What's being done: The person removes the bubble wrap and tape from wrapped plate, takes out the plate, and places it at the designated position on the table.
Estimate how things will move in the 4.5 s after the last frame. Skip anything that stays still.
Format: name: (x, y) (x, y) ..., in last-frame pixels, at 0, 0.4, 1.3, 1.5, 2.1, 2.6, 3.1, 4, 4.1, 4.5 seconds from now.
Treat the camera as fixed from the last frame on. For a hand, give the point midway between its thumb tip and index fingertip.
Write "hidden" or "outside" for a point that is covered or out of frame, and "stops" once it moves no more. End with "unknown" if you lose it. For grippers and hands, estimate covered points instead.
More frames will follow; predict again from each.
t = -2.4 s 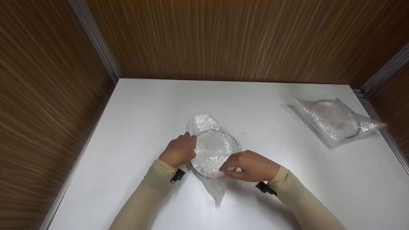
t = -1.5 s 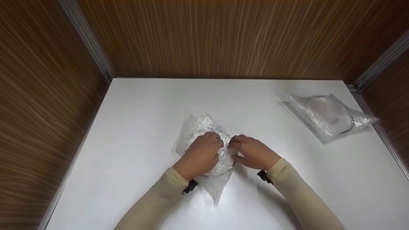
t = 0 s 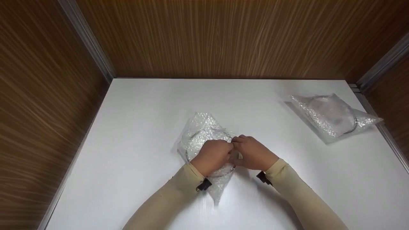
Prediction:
left hand: (234, 152) (235, 152) (235, 153) (235, 154) (236, 155) (238, 155) (234, 161) (233, 158) (234, 158) (227, 151)

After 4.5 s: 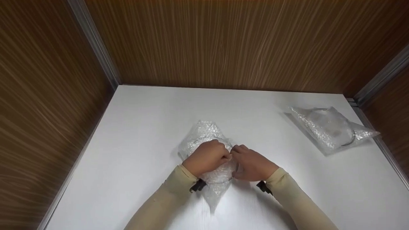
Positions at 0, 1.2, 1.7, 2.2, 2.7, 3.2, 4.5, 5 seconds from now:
clear bubble wrap sheet with tape: (208, 161) (210, 163) (209, 160) (208, 159) (208, 159) (207, 157) (205, 154) (204, 150)
left hand: (228, 159) (224, 142) (202, 123) (186, 114) (190, 122) (198, 129) (184, 120) (195, 131)
right hand: (234, 163) (231, 171) stops

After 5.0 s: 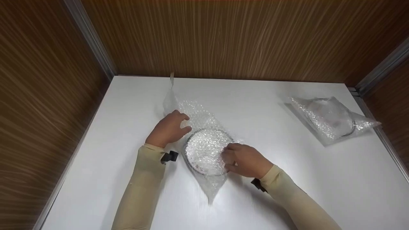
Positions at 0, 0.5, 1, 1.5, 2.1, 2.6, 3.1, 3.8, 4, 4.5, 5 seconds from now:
white plate with dark rim: (210, 152) (210, 152) (211, 152) (212, 151) (213, 150) (215, 149) (215, 149) (215, 148) (214, 148) (217, 146) (222, 142)
clear bubble wrap sheet with tape: (203, 142) (203, 143) (204, 144) (204, 142) (205, 140) (211, 135) (212, 135) (212, 134) (212, 134) (217, 132) (223, 129)
left hand: (193, 123) (199, 135) (199, 140) (206, 142) (208, 153) (213, 149) (209, 148) (219, 155) (218, 157) (217, 157) (220, 152)
right hand: (230, 163) (229, 162) (229, 151) (238, 138) (239, 143) (241, 141) (240, 146) (242, 149) (243, 151) (245, 153) (246, 150)

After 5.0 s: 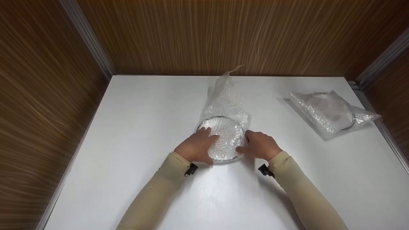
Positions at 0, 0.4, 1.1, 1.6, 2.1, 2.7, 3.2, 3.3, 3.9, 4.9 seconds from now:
clear bubble wrap sheet with tape: (222, 125) (222, 123) (222, 124) (222, 123) (223, 124) (224, 124) (223, 123) (223, 123) (213, 124) (201, 124)
left hand: (219, 149) (221, 146) (221, 145) (220, 144) (220, 144) (220, 141) (222, 130) (221, 127) (195, 110) (154, 130)
right hand: (245, 146) (246, 141) (257, 134) (256, 133) (256, 131) (263, 129) (249, 134) (242, 137) (233, 146) (234, 149)

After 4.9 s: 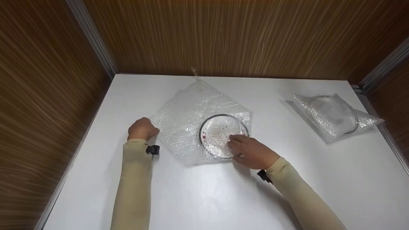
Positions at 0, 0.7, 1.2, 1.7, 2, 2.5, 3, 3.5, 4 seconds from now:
left hand: (156, 130) (191, 128) (192, 129) (194, 130) (194, 131) (194, 132) (194, 135) (195, 135) (195, 143)
right hand: (236, 151) (234, 149) (234, 148) (235, 149) (235, 149) (236, 150) (239, 153) (236, 153) (238, 141)

